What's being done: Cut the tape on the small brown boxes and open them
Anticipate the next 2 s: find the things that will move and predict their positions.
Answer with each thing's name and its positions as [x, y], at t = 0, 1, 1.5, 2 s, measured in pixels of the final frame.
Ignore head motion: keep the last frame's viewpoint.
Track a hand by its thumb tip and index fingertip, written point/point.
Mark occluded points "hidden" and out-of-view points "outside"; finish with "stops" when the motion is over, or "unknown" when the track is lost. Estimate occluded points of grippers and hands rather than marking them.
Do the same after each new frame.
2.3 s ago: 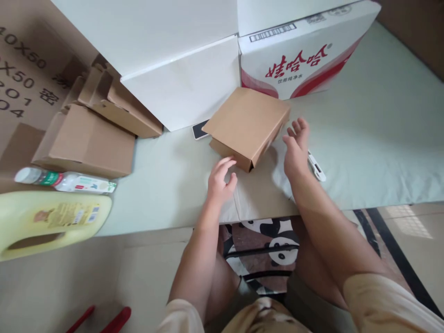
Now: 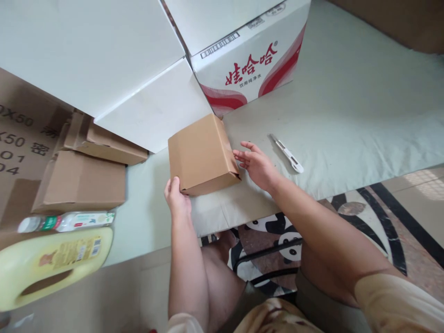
small brown cardboard box: [203, 155] [198, 156] [216, 165] [220, 163]
white utility knife: [287, 154] [285, 152] [272, 153] [268, 152]
left hand: [178, 175]/[179, 179] [164, 181]/[173, 172] [177, 177]/[185, 172] [182, 174]/[192, 171]
right hand: [241, 152]/[240, 145] [274, 152]/[282, 135] [269, 158]/[265, 152] [266, 161]/[259, 159]

